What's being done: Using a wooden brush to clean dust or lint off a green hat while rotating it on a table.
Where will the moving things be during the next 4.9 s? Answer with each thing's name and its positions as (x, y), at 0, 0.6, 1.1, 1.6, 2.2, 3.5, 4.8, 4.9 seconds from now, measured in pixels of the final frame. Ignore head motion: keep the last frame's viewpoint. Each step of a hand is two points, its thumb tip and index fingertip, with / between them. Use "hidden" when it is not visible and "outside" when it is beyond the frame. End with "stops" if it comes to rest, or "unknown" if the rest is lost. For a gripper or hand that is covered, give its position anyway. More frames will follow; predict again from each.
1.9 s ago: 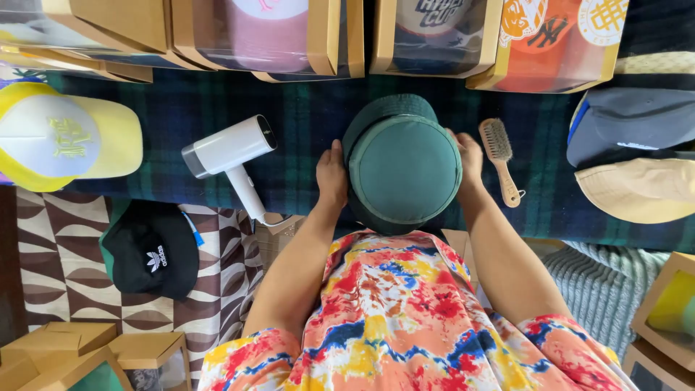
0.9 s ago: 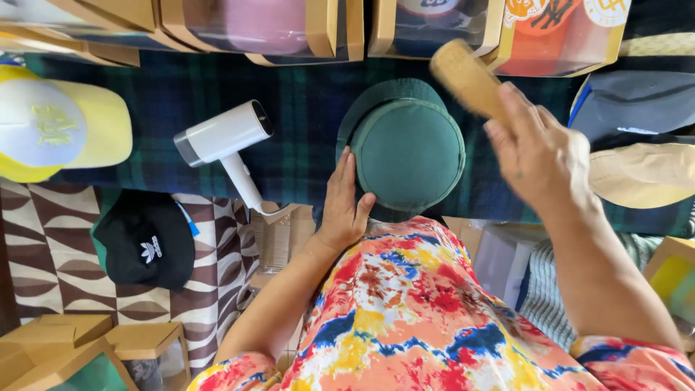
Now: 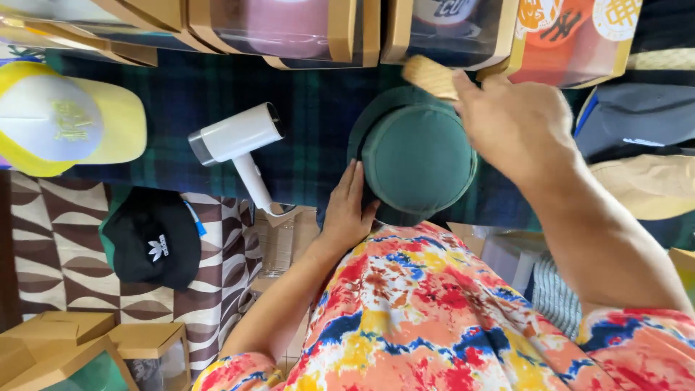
wooden bristle brush: (447, 87) (404, 184) (467, 134) (381, 219) (465, 127) (471, 128) (448, 111) (460, 112)
green bucket hat: (414, 155) (411, 153) (413, 158) (417, 151) (410, 156) (406, 159) (429, 129) (426, 133)
left hand: (376, 203)/(360, 165) (369, 202)/(360, 168) (372, 200)/(359, 166) (375, 200)/(361, 163) (367, 196)/(357, 165) (354, 194)/(350, 195) (452, 176)/(460, 166) (454, 177)/(459, 166)
right hand: (458, 105)/(458, 71) (429, 198)/(412, 180) (480, 160)/(488, 157) (394, 235)/(411, 228) (473, 156)/(495, 158) (481, 149)/(495, 161) (468, 122)/(461, 132) (476, 122)/(478, 118)

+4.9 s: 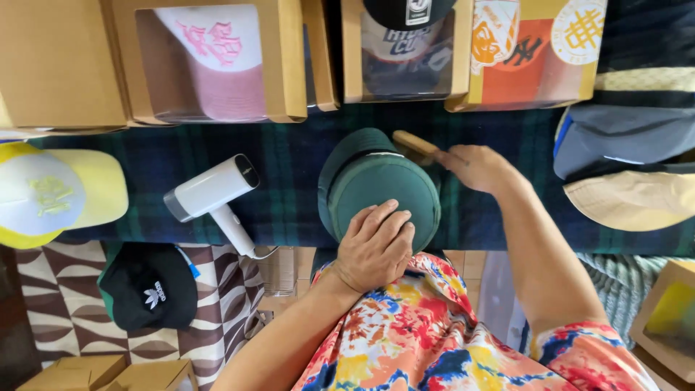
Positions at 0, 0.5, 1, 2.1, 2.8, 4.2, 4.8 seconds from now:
wooden bristle brush: (426, 150) (400, 142) (427, 138) (451, 197) (405, 161) (319, 176) (325, 178)
green bucket hat: (379, 193) (379, 194) (378, 194) (382, 200) (376, 207) (368, 200) (369, 203)
left hand: (409, 238)/(414, 225) (411, 239)/(414, 226) (412, 241)/(414, 225) (409, 238)/(415, 227) (398, 184)/(398, 141) (307, 191)/(309, 168) (319, 192)/(317, 175)
right hand: (442, 160)/(445, 154) (426, 141)/(426, 162) (444, 155)/(453, 163) (460, 213)/(444, 229) (369, 240)/(371, 226) (373, 227)/(374, 223) (370, 227)/(373, 222)

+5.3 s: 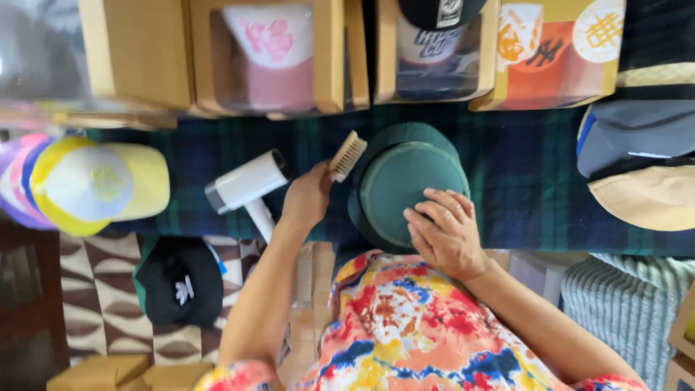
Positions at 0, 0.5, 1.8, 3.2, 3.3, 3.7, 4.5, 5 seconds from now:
wooden bristle brush: (343, 164) (383, 141) (342, 189) (346, 209) (331, 193) (356, 191) (376, 141) (374, 150)
green bucket hat: (409, 187) (421, 183) (400, 195) (400, 201) (399, 201) (401, 196) stops
left hand: (335, 173)/(333, 163) (372, 152)/(371, 139) (343, 211)/(334, 187) (344, 222)/(335, 205) (333, 213)/(319, 192) (354, 212)/(343, 190) (359, 152)/(359, 138) (359, 169)/(365, 152)
right hand: (409, 225)/(404, 213) (409, 227)/(404, 215) (404, 210)/(414, 185) (411, 206)/(419, 180) stops

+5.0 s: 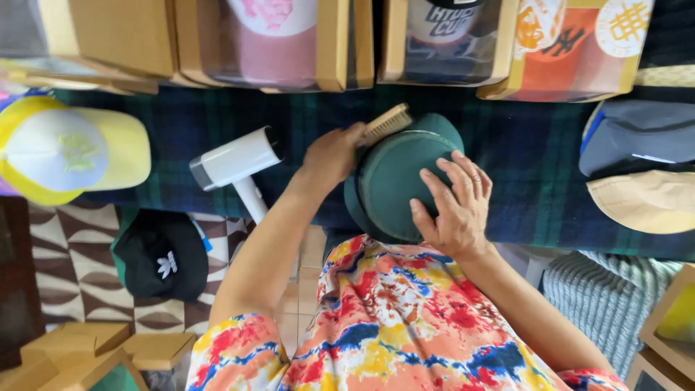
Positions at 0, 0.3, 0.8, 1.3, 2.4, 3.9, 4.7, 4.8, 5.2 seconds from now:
wooden bristle brush: (376, 129) (358, 159) (317, 199) (417, 187) (462, 115) (491, 200) (459, 210) (485, 207) (478, 196)
green bucket hat: (406, 179) (407, 179) (401, 185) (406, 180) (414, 165) (407, 175) (407, 169) stops
left hand: (358, 149)/(366, 131) (349, 181)/(345, 160) (326, 218)/(317, 202) (424, 226)/(414, 199) (455, 212)/(455, 200) (361, 211)/(334, 190) (382, 223)/(380, 217) stops
right hand: (412, 200)/(422, 171) (414, 198)/(424, 169) (411, 200)/(422, 180) (416, 228)/(409, 203) (483, 135)/(484, 144) (490, 225)/(469, 226) (458, 214)/(452, 225) (482, 229)/(463, 232) (477, 215)/(470, 218)

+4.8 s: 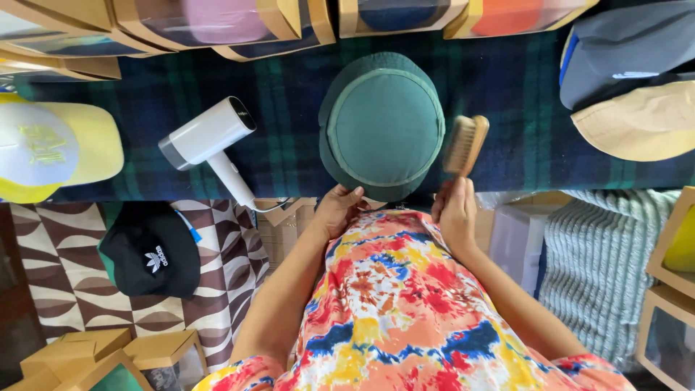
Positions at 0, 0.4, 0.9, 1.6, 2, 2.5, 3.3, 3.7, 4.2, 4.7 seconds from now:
wooden bristle brush: (464, 157) (453, 146) (372, 149) (360, 112) (407, 110) (455, 122) (317, 195) (328, 192) (315, 193) (309, 191)
green bucket hat: (382, 127) (380, 131) (380, 134) (376, 136) (379, 134) (379, 135) (369, 141) (365, 139) (364, 138) (358, 139)
left hand: (362, 190)/(360, 187) (362, 193)/(360, 191) (362, 195)/(364, 197) (360, 194)/(366, 195) (360, 194)/(365, 197) (361, 196)/(362, 197) (320, 209)/(333, 203) (327, 203)/(343, 208) (321, 214)/(319, 198) (306, 193)/(304, 189)
right hand: (464, 180)/(445, 188) (455, 163)/(450, 171) (401, 160)/(403, 158) (383, 128)/(402, 119) (430, 124)/(445, 127) (466, 150)/(476, 154) (394, 182)/(392, 161) (381, 116)/(381, 90) stops

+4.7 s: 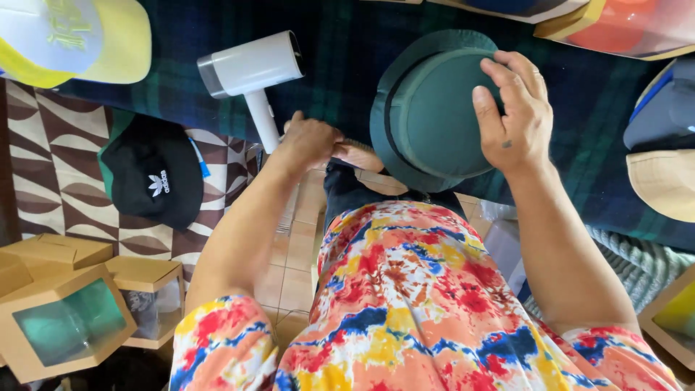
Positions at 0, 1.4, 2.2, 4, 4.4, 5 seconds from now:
wooden bristle brush: (347, 152) (427, 185) (424, 194) (366, 143) (356, 137) (364, 120)
green bucket hat: (442, 112) (454, 111) (452, 107) (443, 110) (446, 121) (446, 127)
left hand: (345, 153)/(343, 148) (422, 204)/(410, 191) (416, 215)/(397, 200) (356, 149)/(364, 164) (378, 151)/(370, 141) (378, 125)/(373, 133)
right hand: (481, 89)/(486, 61) (460, 105)/(471, 63) (464, 103)/(468, 65) (451, 115)/(469, 66) (492, 156)/(488, 145) (497, 142)/(491, 127)

